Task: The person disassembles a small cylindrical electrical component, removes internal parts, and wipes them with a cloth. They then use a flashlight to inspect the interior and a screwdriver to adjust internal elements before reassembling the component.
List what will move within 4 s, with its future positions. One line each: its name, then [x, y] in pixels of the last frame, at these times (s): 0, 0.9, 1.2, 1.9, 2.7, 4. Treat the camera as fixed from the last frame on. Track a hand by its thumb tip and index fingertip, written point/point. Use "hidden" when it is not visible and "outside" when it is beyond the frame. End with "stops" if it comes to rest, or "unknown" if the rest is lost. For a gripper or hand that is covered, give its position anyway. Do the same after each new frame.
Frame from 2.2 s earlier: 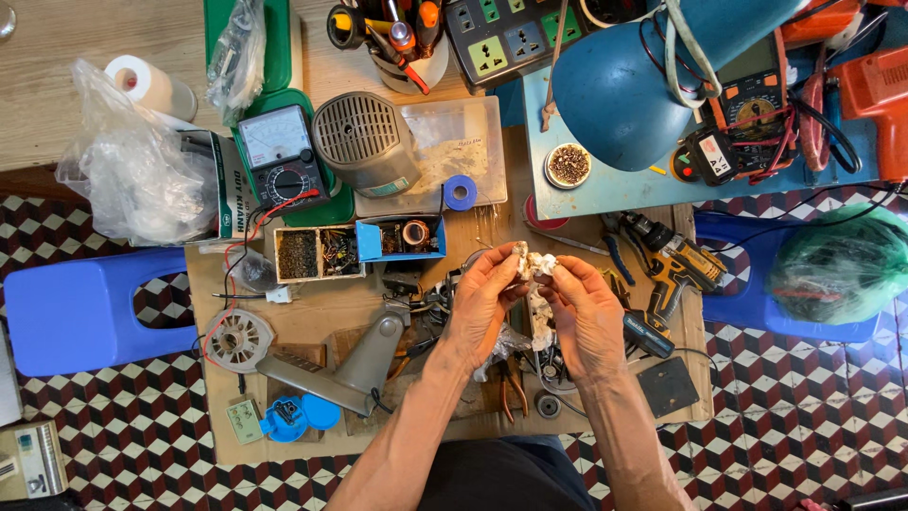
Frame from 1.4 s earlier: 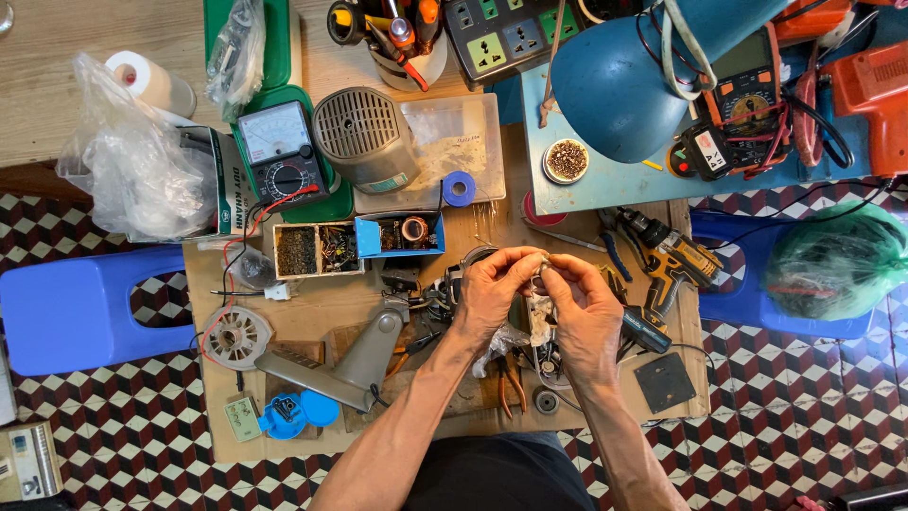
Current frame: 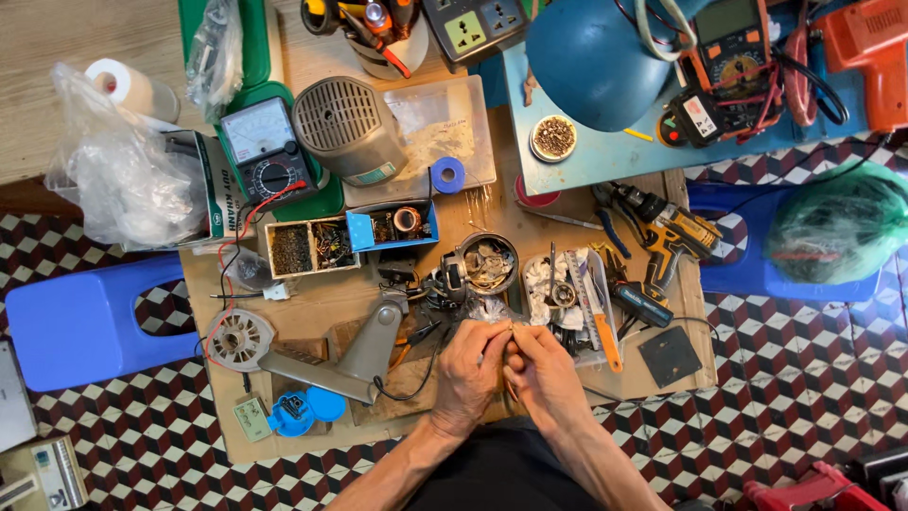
small metal bushing: hidden [578, 342] [589, 344] [592, 344] [560, 329] [491, 310]
stained white tissue: [531, 317] [540, 336] [547, 336] hidden hidden [561, 327]
left hand: [505, 336]/[505, 324] [521, 330]/[522, 336] [540, 347]/[542, 338] [566, 356]/[566, 353] [552, 352]/[553, 329] [479, 309]/[498, 308]
right hand: [521, 329]/[519, 334] [593, 347]/[583, 340] [605, 351]/[592, 340] [612, 353]/[598, 336] [561, 347]/[573, 315] [576, 329]/[579, 332]

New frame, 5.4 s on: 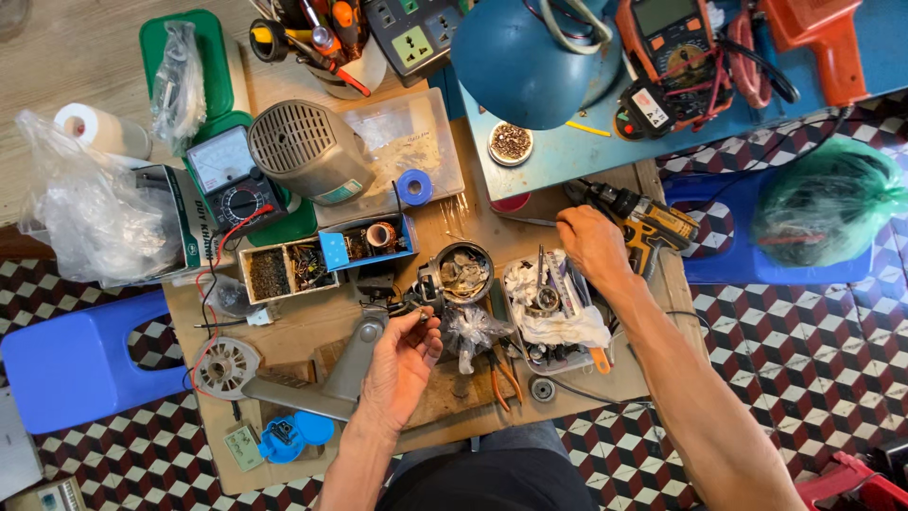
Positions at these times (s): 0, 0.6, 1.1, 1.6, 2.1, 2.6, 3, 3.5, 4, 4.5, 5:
small metal bushing: [424, 315] [461, 334] hidden hidden hidden hidden hidden hidden hidden hidden hidden
stained white tissue: [565, 329] [565, 329] [576, 340] [587, 356] [556, 349] [552, 338] [562, 366] [585, 359] [596, 371] [547, 397] [519, 377]
metal tweezers: [535, 220] [546, 225] [645, 363] [617, 374] [590, 359] [627, 355] [586, 346] [590, 365] [654, 384] [591, 315] [558, 338]
left hand: [411, 312]/[426, 310] [446, 337]/[460, 328] [527, 332]/[533, 348] [574, 365]/[575, 349] [536, 337]/[538, 330] [509, 325]/[510, 331] [538, 365]/[539, 357] [562, 336]/[575, 348] [562, 342]/[542, 366] [538, 342]/[544, 318] [523, 303]/[532, 302]
right hand: [561, 224]/[562, 221] [564, 236]/[564, 225] [617, 358]/[613, 366] [583, 364]/[584, 363] [563, 350]/[566, 346] [598, 353]/[600, 349] [563, 344]/[558, 341] [576, 359]/[577, 356] [618, 378]/[612, 363] [560, 324]/[555, 327] [543, 322]/[551, 307]

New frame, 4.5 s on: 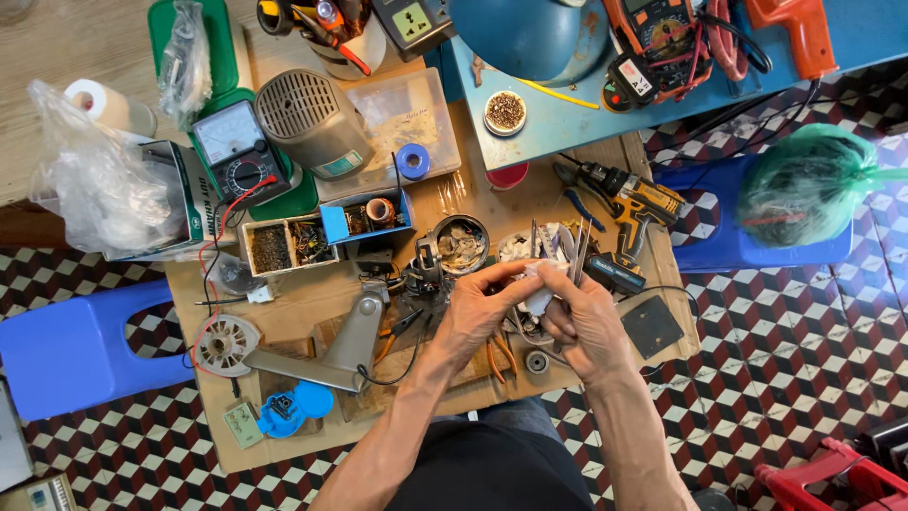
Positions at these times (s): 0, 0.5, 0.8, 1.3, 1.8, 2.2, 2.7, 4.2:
small metal bushing: hidden hidden hidden hidden [469, 258] [467, 251] hidden [497, 242]
stained white tissue: [539, 287] [527, 269] [528, 259] [514, 266] [562, 292] stops
small scrap of white tissue: hidden hidden hidden hidden [521, 253] [477, 261] hidden [501, 249]
metal tweezers: [580, 253] [552, 272] [553, 267] [520, 255] [535, 263] [496, 279] [490, 270] [510, 277]
left hand: [531, 285]/[538, 267] [518, 251]/[525, 254] [509, 241]/[520, 238] [495, 237]/[499, 228] [461, 239]/[486, 227] [459, 236]/[470, 215] [473, 232]/[470, 201] [481, 241]/[511, 231]
right hand: [552, 270]/[548, 275] [536, 266]/[544, 250] [537, 269]/[539, 244] [527, 278]/[525, 262] [543, 277]/[542, 267] [503, 289]/[502, 280] [496, 279]/[493, 277] [520, 272]/[502, 281]

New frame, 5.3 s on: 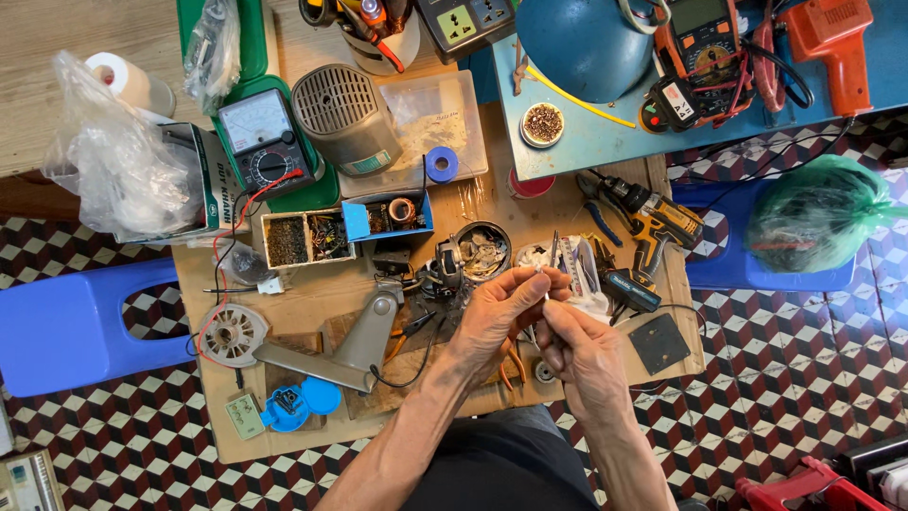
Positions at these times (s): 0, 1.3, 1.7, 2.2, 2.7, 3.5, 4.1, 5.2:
small scrap of white tissue: [545, 294] [569, 321] [570, 330] [575, 311] [569, 321] hidden hidden hidden
metal tweezers: [550, 308] [575, 338] [574, 348] [575, 327] [573, 337] [572, 333] [579, 344] [546, 324]
left hand: [536, 280]/[550, 273] [552, 306]/[574, 311] [549, 309]/[563, 307] [558, 297]/[568, 294] [557, 307]/[564, 303] [558, 314]/[570, 312] [547, 312]/[550, 305] [521, 277]/[529, 286]
right hand: [555, 307]/[544, 326] [581, 338]/[569, 365] [578, 349]/[566, 373] [581, 338]/[564, 355] [581, 350]/[559, 353] [575, 342]/[559, 354] [598, 352]/[576, 349] [559, 335]/[552, 335]

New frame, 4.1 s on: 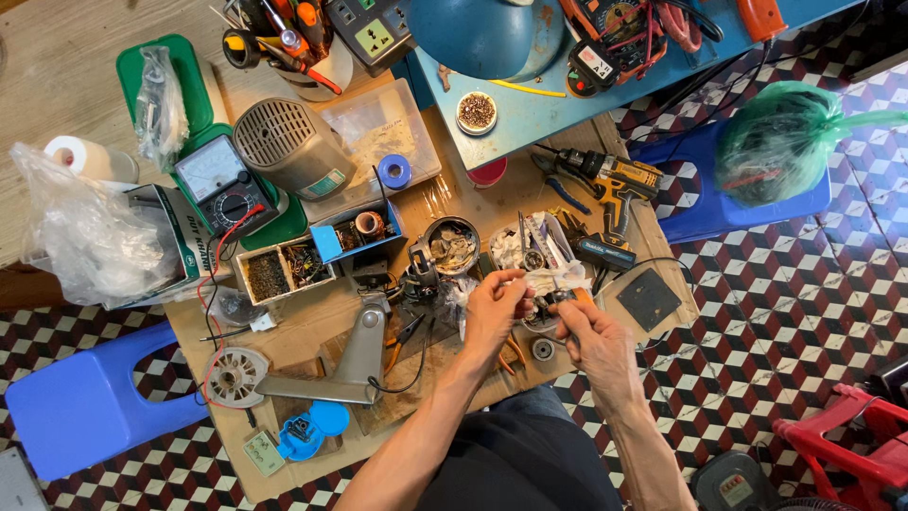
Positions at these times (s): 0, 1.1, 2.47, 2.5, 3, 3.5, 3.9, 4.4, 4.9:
small metal bushing: hidden hidden hidden hidden hidden [448, 184] [466, 195] stops
metal tweezers: [550, 305] [517, 294] hidden hidden hidden hidden hidden hidden hidden
black flashlight with white label: [590, 70] [590, 70] [588, 55] [585, 54] [587, 59] [577, 132] [522, 191] [512, 205] [509, 206]
left hand: [519, 283]/[523, 277] [481, 252]/[492, 260] [451, 236]/[462, 228] [452, 234]/[463, 225] [460, 218]/[463, 207] [453, 192]/[443, 176] [477, 204]/[465, 191] [473, 209]/[459, 194] [474, 209]/[459, 197]
right hand: [569, 308]/[550, 311] [530, 300]/[527, 304] [581, 91]/[601, 56] [577, 83]/[596, 44] [565, 75]/[603, 35] [592, 118]/[585, 116] [546, 181]/[537, 184] [540, 193]/[528, 197] [535, 194]/[520, 198]

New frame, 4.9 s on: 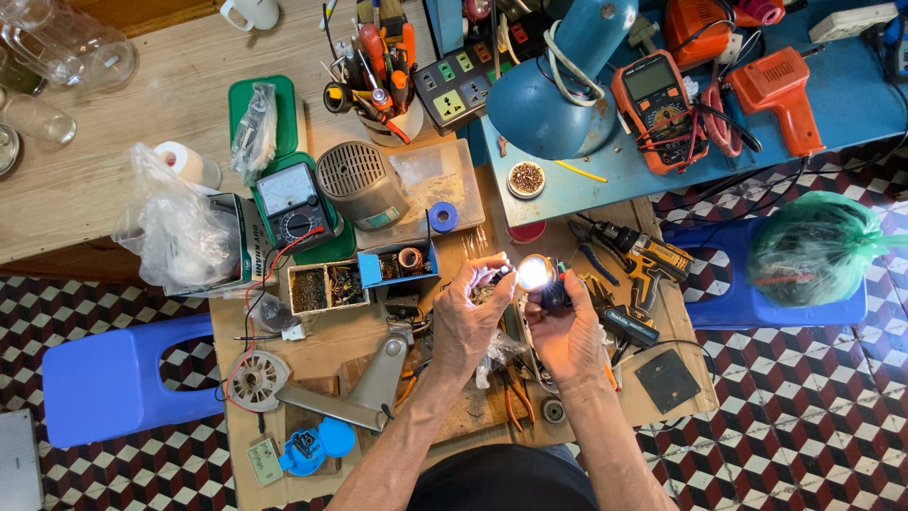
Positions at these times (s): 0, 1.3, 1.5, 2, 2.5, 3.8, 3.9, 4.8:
black flashlight with white label: [545, 280] [535, 288] [535, 287] [536, 288] [648, 183] [627, 165] stops
left hand: [514, 281]/[502, 267] [514, 285]/[495, 281] [512, 284]/[493, 283] [507, 287]/[491, 278] [361, 342]/[362, 338] [344, 406]/[346, 393] [334, 429]/[336, 415] [394, 465]/[393, 454]
right hand: [571, 274]/[556, 274] [560, 283]/[545, 281] [560, 283]/[547, 281] [562, 285]/[551, 283] [627, 180]/[667, 157] [573, 318]/[577, 314] [554, 283]/[561, 280] [536, 302]/[538, 292]

